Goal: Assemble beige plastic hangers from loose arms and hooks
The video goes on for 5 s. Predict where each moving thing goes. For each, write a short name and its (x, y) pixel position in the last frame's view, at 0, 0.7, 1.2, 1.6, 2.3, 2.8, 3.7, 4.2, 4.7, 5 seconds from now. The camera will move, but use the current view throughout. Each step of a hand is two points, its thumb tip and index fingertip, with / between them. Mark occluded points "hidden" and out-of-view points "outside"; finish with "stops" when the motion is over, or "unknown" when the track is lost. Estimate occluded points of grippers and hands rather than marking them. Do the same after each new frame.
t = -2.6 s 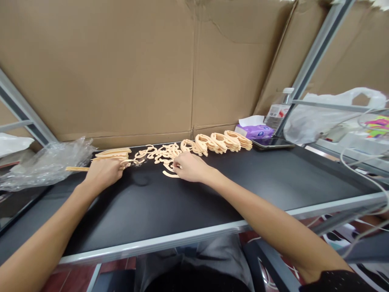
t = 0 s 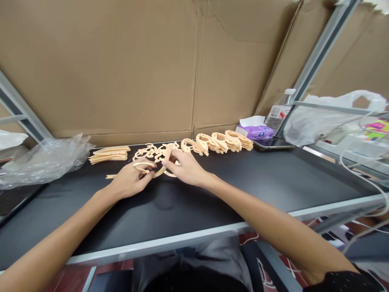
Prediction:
beige hanger arm: (129, 176) (136, 171) (140, 172) (143, 172) (141, 172) (139, 176) stops
beige hanger hook: (143, 165) (148, 162) (155, 166) (153, 171) (151, 169) (151, 176) (154, 176) (153, 174) stops
beige hanger arm: (166, 160) (168, 160) (174, 156) (173, 161) (170, 169) (171, 169) (173, 167) (174, 165) stops
right hand: (164, 162)/(166, 166) (170, 168)/(174, 168) (169, 162)/(170, 168) (165, 164)/(162, 167) (164, 168)/(158, 169) (166, 168)/(160, 169) (165, 168)/(163, 171) (165, 167)/(163, 171) stops

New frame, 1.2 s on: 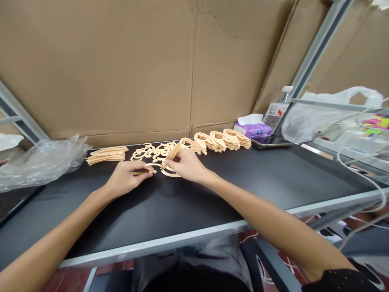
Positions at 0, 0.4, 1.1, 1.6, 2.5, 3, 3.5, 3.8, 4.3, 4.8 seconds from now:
beige hanger hook: (153, 166) (151, 171) (149, 169) (149, 176) (151, 176) (151, 174) (152, 173) (154, 174) (153, 170) (136, 149)
beige hanger arm: (172, 156) (171, 161) (167, 168) (168, 168) (171, 166) (172, 165) (171, 163) (172, 162) (172, 157) (172, 153)
left hand: (154, 173)/(153, 172) (154, 173)/(156, 172) (151, 171)/(156, 173) (151, 174)/(158, 174) (152, 176)/(158, 175) (154, 176)/(158, 175) (155, 175)/(159, 176) (155, 174)/(159, 176) (154, 172)/(154, 177) (152, 163)/(152, 165)
right hand: (167, 162)/(168, 167) (163, 164)/(160, 166) (161, 167)/(155, 169) (163, 168)/(158, 169) (163, 168)/(160, 171) (163, 167)/(160, 170) (163, 165)/(160, 170) (165, 165)/(160, 170) (166, 163)/(167, 173) (164, 152)/(164, 158)

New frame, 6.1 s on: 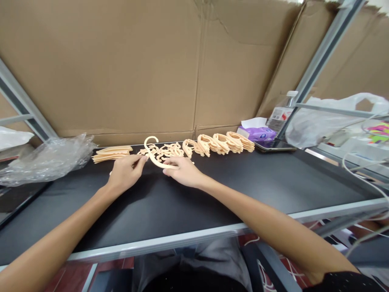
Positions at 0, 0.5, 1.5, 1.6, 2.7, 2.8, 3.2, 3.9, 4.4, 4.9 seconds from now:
beige hanger arm: (130, 165) (133, 171) (135, 179) (135, 179) (135, 179) (135, 179) (134, 179) (131, 181) (126, 182) (120, 184)
beige hanger hook: (150, 144) (150, 155) (153, 157) (153, 157) (153, 157) (153, 157) (152, 158) (152, 161) (149, 162) (140, 159)
beige hanger arm: (170, 166) (172, 171) (172, 171) (172, 171) (173, 172) (173, 172) (173, 172) (171, 177) (168, 178) (164, 178)
small curved beige hanger end piece: hidden hidden hidden hidden hidden hidden hidden (181, 165) (183, 155) (183, 145)
left hand: (146, 158)/(146, 164) (152, 166)/(149, 169) (173, 197)/(179, 192) (173, 196)/(179, 191) (159, 203)/(168, 199) (160, 202)/(168, 200) (177, 178)/(180, 175) (180, 179)/(181, 181) (177, 179)/(176, 181) (177, 179)/(176, 181)
right hand: (165, 172)/(161, 170) (171, 173)/(171, 176) (174, 163)/(172, 168) (173, 164)/(172, 168) (180, 161)/(179, 165) (189, 156)/(187, 160) (194, 161)/(192, 165) (187, 170)/(184, 172) (179, 156)/(181, 158) (179, 151)/(181, 152)

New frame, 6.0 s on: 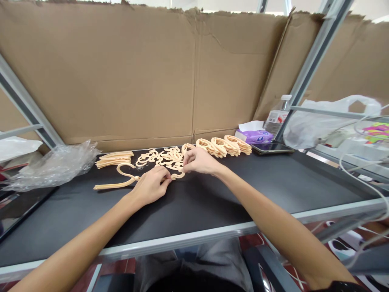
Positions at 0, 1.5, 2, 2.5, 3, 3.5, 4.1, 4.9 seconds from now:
right hand: (184, 172)/(185, 168) (175, 175)/(181, 178) (174, 175)/(180, 177) (174, 175)/(180, 178) (174, 175)/(179, 177) (173, 176)/(179, 176) (176, 172)/(178, 177) (186, 168)/(182, 167)

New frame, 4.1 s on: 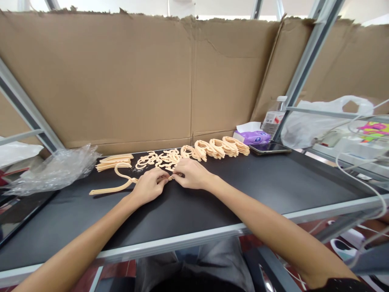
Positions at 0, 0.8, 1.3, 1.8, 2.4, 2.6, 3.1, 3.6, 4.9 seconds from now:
beige hanger arm: (112, 190) (114, 188) (113, 189) (119, 183) (123, 190) (123, 190) (122, 191) (146, 188) (160, 186)
beige hanger hook: (122, 170) (121, 174) (123, 184) (125, 173) (136, 177) (136, 177) (147, 176) (158, 176) (168, 174)
beige hanger arm: (154, 181) (154, 180) (155, 182) (157, 181) (165, 185) (165, 185) (163, 186) (182, 183) (196, 174)
small curved beige hanger end piece: (177, 175) (178, 176) (182, 177) (183, 178) (186, 180) (186, 180) (196, 176) (212, 171) (214, 161)
small curved beige hanger end piece: hidden hidden (179, 165) (176, 165) (173, 168) (167, 166) (149, 164) (147, 175) (155, 177)
left hand: (166, 179)/(169, 180) (168, 179)/(171, 179) (170, 180)/(172, 181) (171, 180)/(175, 181) (166, 174)/(164, 179) (164, 170)/(164, 167) (152, 163)/(157, 160) (149, 173)/(150, 176) (152, 175)/(153, 179)
right hand: (175, 174)/(177, 179) (186, 169)/(181, 169) (181, 162)/(181, 167) (176, 160)/(176, 162) (176, 163)/(181, 162) (168, 170)/(173, 169) (165, 188)/(165, 186) (173, 182)/(175, 179) (172, 189)/(177, 182)

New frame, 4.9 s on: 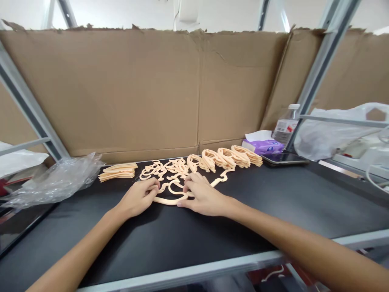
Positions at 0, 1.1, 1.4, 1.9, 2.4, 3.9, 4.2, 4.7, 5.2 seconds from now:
beige hanger arm: (166, 201) (178, 190) (179, 192) (182, 194) (176, 179) (189, 184) stops
beige hanger hook: (175, 187) hidden hidden (195, 162) (190, 152) (214, 159) (213, 158) (214, 159) (213, 163)
beige hanger arm: (205, 187) (215, 183) (215, 182) (217, 182) (209, 166) (226, 175) (228, 177) (229, 174) (225, 172)
small curved beige hanger end piece: (227, 174) (251, 181) (251, 179) (251, 177) (232, 162) (257, 174) (263, 179) (261, 174) (253, 168)
left hand: (157, 187)/(158, 191) (163, 190)/(161, 193) (166, 193)/(165, 195) (167, 197)/(167, 197) (164, 187)/(162, 187) (171, 190)/(170, 190) (168, 189)/(165, 186) (170, 191)/(168, 192) (170, 194)/(169, 196)
right hand: (178, 204)/(185, 195) (190, 179)/(191, 178) (190, 175)/(191, 172) (196, 173)/(195, 165) (196, 166)/(201, 163) (184, 184)/(185, 186) stops

